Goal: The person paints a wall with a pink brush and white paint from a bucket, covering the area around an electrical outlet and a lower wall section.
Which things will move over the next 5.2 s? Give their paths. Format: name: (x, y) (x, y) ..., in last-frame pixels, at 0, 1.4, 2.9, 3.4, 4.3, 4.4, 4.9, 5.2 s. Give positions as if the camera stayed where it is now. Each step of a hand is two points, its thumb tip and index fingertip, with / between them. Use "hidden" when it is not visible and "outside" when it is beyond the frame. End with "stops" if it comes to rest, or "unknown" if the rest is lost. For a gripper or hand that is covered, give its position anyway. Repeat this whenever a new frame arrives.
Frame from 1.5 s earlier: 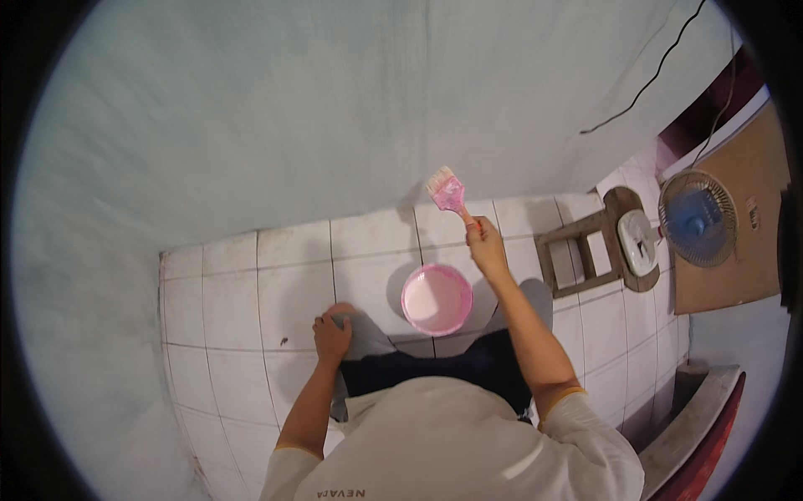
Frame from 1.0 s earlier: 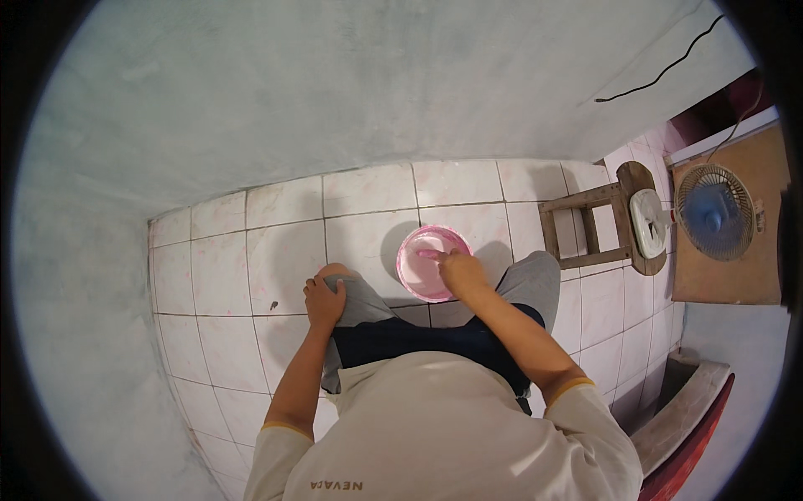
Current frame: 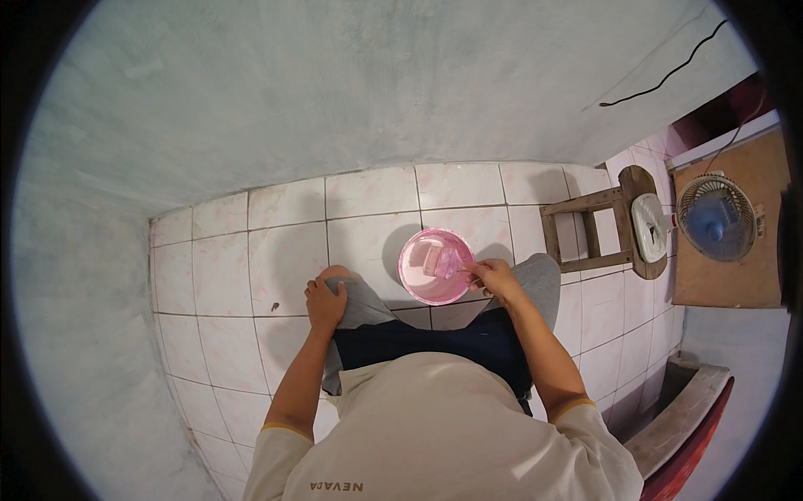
pink paintbrush: (448, 263) (456, 185) (469, 67) (472, 70) hidden hidden (469, 126) (495, 49)
right hand: (468, 265)/(469, 272) (470, 210)/(467, 216) (491, 78)/(497, 74) (501, 91)/(506, 83) unknown

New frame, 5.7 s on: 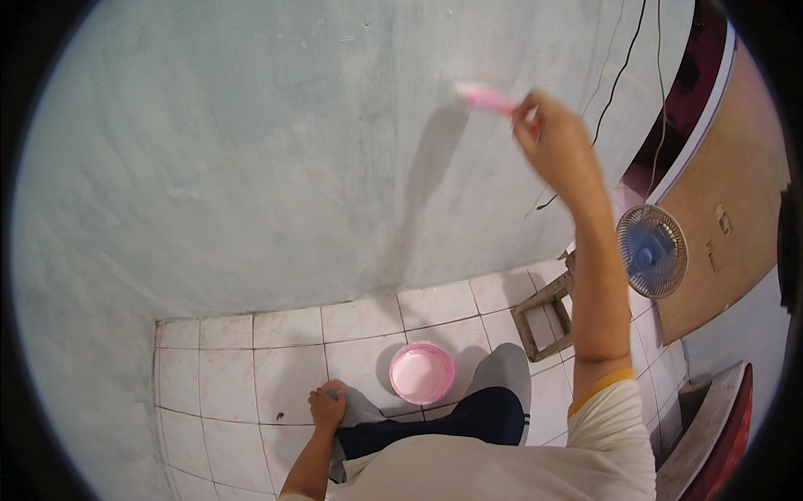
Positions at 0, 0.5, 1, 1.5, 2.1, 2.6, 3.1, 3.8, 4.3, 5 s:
pink paintbrush: (489, 101) (473, 185) (546, 69) (482, 235) (554, 64) (501, 146) (421, 288) (428, 272) (443, 222) (449, 167)
right hand: (523, 118)/(528, 116) (493, 180)/(494, 178) (557, 108)/(565, 96) (486, 262)/(489, 252) (578, 78)/(580, 74) (509, 190)/(517, 173) (425, 292)/(424, 301) (434, 279)/(434, 283) (457, 243)/(460, 252) (476, 200)/(469, 203)

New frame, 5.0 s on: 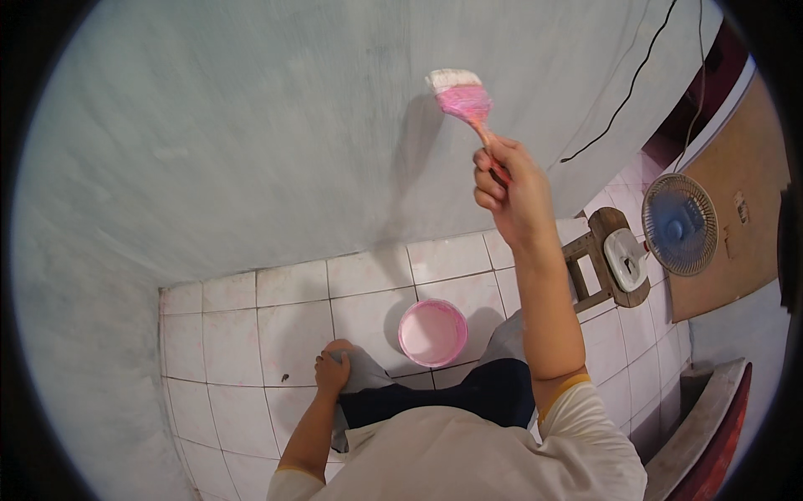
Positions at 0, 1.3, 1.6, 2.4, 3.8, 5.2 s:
pink paintbrush: (465, 104) (431, 332) (444, 332) (448, 338) (389, 62) outside
left hand: (346, 356)/(327, 353) (347, 356)/(327, 354) (348, 355)/(328, 352) (354, 354)/(349, 348) stops
right hand: (496, 142)/(488, 146) (444, 340)/(448, 334) (459, 337)/(465, 336) (462, 347)/(465, 355) (425, 62)/(416, 70) outside

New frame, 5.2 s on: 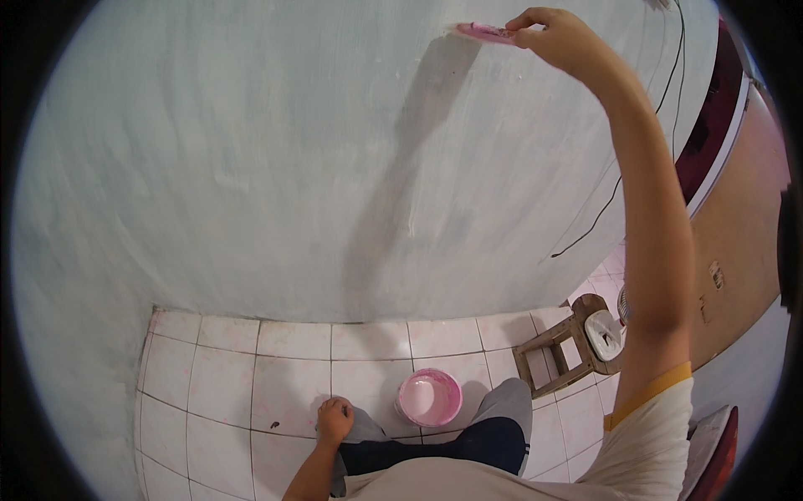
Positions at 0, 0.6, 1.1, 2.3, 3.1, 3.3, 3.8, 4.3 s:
pink paintbrush: (486, 33) (446, 177) (491, 69) (518, 79) (448, 298) (489, 225) (492, 214) (481, 283)
right hand: (523, 46)/(515, 41) (443, 225)/(454, 193) (484, 120)/(496, 88) (510, 130)/(522, 103) (448, 327)/(455, 309) (483, 266)/(494, 244) (481, 252)/(495, 230) (479, 314)/(491, 297)

